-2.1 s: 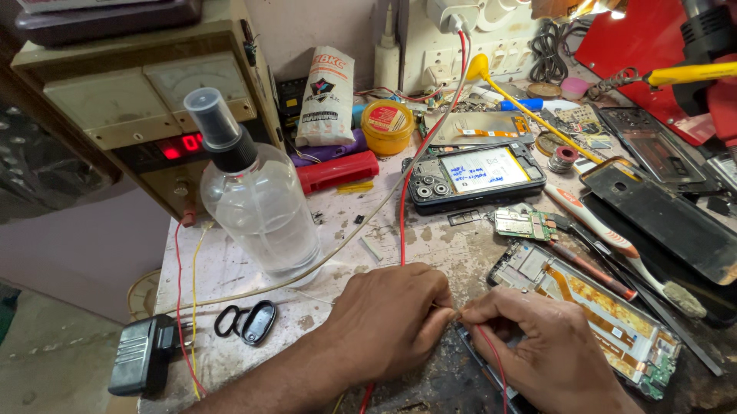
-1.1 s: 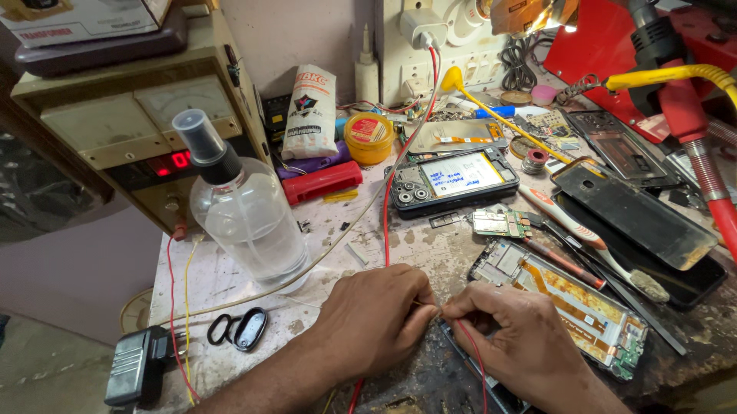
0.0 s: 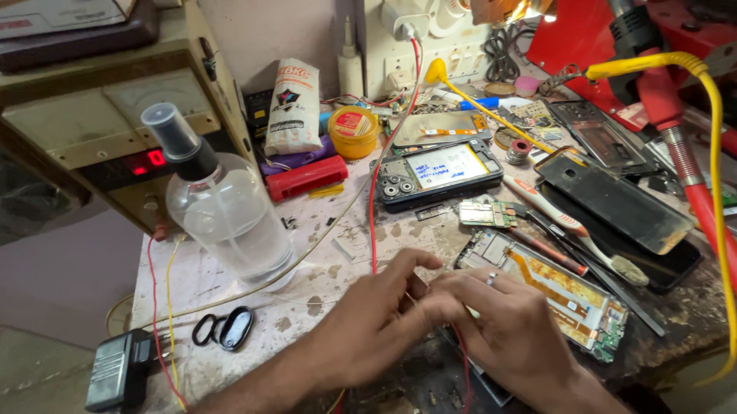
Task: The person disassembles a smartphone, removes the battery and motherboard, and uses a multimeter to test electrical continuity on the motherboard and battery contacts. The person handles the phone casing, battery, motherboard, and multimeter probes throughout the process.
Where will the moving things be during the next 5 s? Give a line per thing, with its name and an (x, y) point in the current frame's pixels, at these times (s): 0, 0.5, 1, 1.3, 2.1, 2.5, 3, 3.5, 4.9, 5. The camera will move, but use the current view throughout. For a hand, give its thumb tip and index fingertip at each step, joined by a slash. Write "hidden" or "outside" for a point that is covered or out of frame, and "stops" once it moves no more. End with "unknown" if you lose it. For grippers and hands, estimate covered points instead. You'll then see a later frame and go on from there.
flat silver and black phone battery: (484, 380) (484, 380) (484, 380) (484, 380) (478, 345) (599, 197) (602, 197) (619, 193) stops
small green phone motherboard: (488, 214) (488, 214) (488, 214) (488, 214) (488, 214) (488, 214) (488, 214) (488, 214) (472, 221) (476, 222)
thin red probe wire: (465, 362) (453, 338) (148, 313) (149, 307) (156, 294) stops
thin yellow probe wire: (169, 310) (172, 302) (167, 309) (166, 302) (170, 293) stops
phone frame with orange flex cables: (553, 293) (553, 293) (553, 293) (553, 293) (553, 293) (553, 293) (553, 293) (553, 293) (535, 275) (544, 268)
left hand: (442, 307)/(435, 267) (440, 286)/(435, 260) (407, 264)/(413, 250) (388, 315)/(373, 308) (425, 325)/(414, 316) (425, 320)/(416, 307) (430, 315)/(423, 298) (489, 313)/(474, 288) (480, 224)/(467, 182) (485, 225)/(464, 174)
right hand: (440, 307)/(440, 287) (458, 288)/(452, 241) (526, 249)/(520, 235) (616, 243)/(614, 228) (480, 384)/(496, 332) (607, 226)/(608, 198) (618, 193)/(614, 176) (617, 224)/(621, 200) (510, 275)/(524, 232) (516, 265)/(534, 230)

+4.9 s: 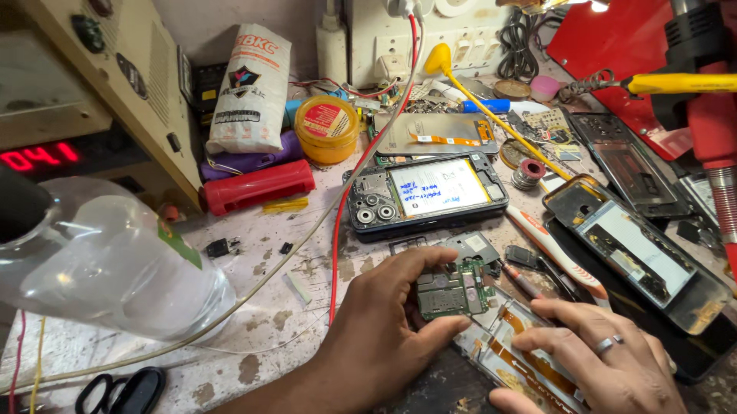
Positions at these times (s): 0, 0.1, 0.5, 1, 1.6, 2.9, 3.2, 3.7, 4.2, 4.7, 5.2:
small green phone motherboard: (454, 289) (459, 292) (477, 307) (493, 334) (459, 345) (451, 366) (442, 370) stops
thin red probe wire: (20, 351) (20, 351) (20, 351) (20, 351) (20, 351) (20, 351) (20, 351) (20, 351) (30, 372) (487, 349) outside
thin yellow probe wire: (39, 351) (39, 351) (39, 351) (39, 351) (39, 351) (39, 351) (39, 351) (39, 351) (29, 374) (68, 346) (46, 401)
phone frame with orange flex cables: (524, 356) (536, 343) (552, 346) stops
left hand: (462, 329)/(451, 256) (469, 334)/(448, 246) (477, 345)/(443, 274) (467, 312)/(469, 299) (464, 305)/(453, 283) outside/(444, 357) outside/(467, 361) outside outside outside/(428, 410) outside
right hand: (495, 389)/(521, 332) (504, 371)/(533, 325) (514, 324)/(516, 304) (527, 370)/(535, 320) (486, 391)/(494, 366) outside outside outside outside outside outside

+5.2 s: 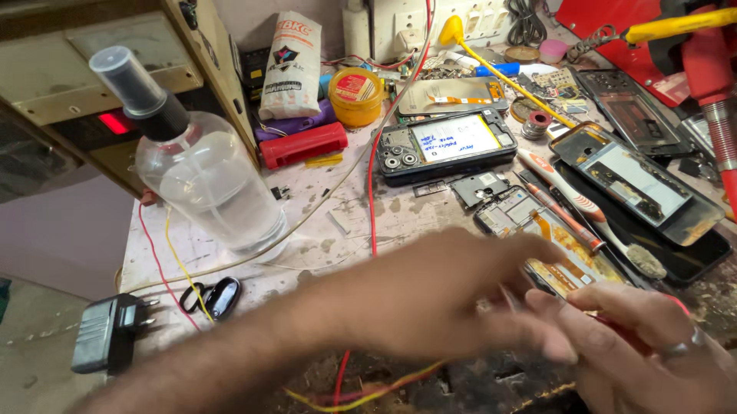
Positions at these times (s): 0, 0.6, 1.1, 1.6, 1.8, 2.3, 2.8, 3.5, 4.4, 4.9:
clear spray bottle: (205, 178) (205, 178) (205, 178) (205, 178) (205, 178) (205, 178) (205, 178) (205, 178) (192, 166) (317, 118)
thin red probe wire: (599, 322) (557, 247) (611, 299) (672, 345) (714, 322) (670, 330) (578, 313) (554, 310) (271, 255) (374, 243)
thin yellow probe wire: (182, 265) (173, 263) (171, 265) (192, 252) (169, 247) (169, 279) (163, 270) (161, 274) (154, 272) (154, 275)
left hand: (547, 343)/(555, 269) (491, 239)/(495, 241) (509, 386)/(583, 358) (575, 381)/(584, 394) (480, 218)/(469, 220) (447, 260)/(450, 243) (439, 268)/(438, 249) (434, 278)/(437, 269) (425, 322)/(443, 297) (423, 294)/(423, 281)
right hand: (570, 326)/(555, 302) (622, 273)/(629, 247) (590, 248)/(600, 235) (637, 264)/(643, 249) (672, 280)/(676, 275) (615, 279)/(637, 278) (522, 272)/(528, 248) (507, 263)/(506, 243) (188, 233)/(212, 123) (289, 150)/(321, 66)

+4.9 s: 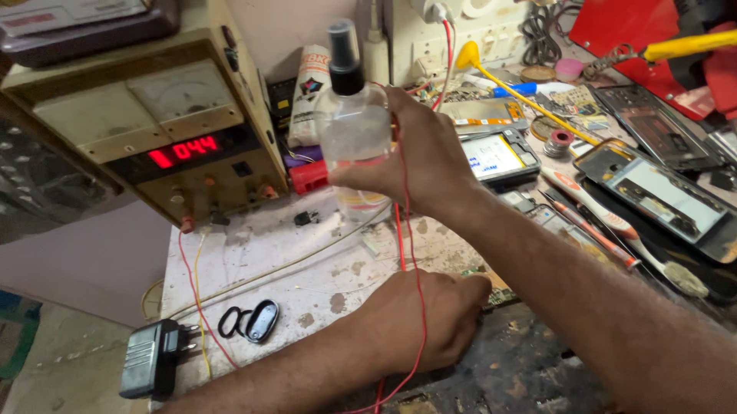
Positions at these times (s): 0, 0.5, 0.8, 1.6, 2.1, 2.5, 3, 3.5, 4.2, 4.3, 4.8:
small green phone motherboard: (497, 287) (500, 286) (503, 286) (509, 284) (507, 280) (504, 277) stops
clear spray bottle: (355, 144) (369, 127) (364, 126) (371, 127) stops
thin red probe wire: (415, 265) (413, 250) (414, 250) (465, 340) (610, 319) (599, 322) (600, 324) (582, 315) (579, 316) (577, 310) (563, 312)
thin yellow probe wire: (198, 299) (200, 302) (197, 304) (200, 302) (209, 294) stops
left hand: (469, 316)/(468, 302) (470, 314)/(470, 300) (471, 317)/(471, 300) (474, 318)/(474, 303) (476, 305)/(475, 293) (475, 299)/(475, 279) (474, 304)/(474, 296) (469, 304)/(468, 297) (467, 307)/(470, 299) (468, 308)/(471, 300) (474, 299)/(470, 301)
right hand: (334, 177)/(362, 97) (346, 157)/(378, 88) (344, 155)/(372, 81) (443, 149)/(458, 87) (550, 305)/(546, 284) (545, 296)/(545, 277) (545, 292)/(547, 277) (541, 290)/(567, 263) (543, 293)/(560, 266) (541, 290)/(557, 267) (536, 292)/(540, 276)

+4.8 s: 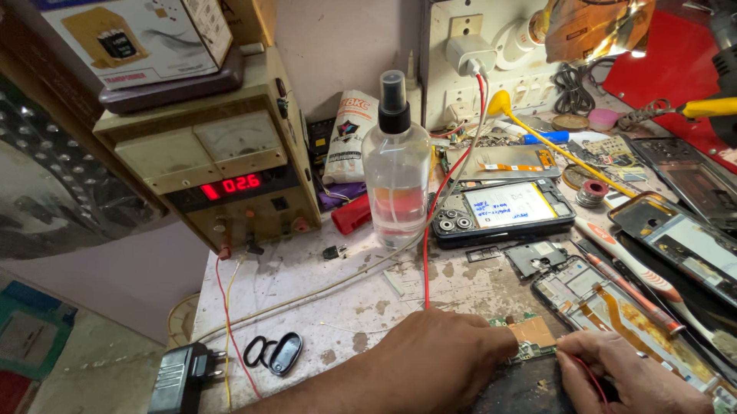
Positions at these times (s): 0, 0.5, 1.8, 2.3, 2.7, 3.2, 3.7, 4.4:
thin red probe wire: (595, 383) (597, 384) (612, 397) (607, 397) (600, 383) (601, 386) stops
right hand: (565, 356)/(569, 338) (567, 354)/(567, 340) (572, 356)/(596, 340) (568, 357)/(592, 341) (570, 347)/(590, 334) stops

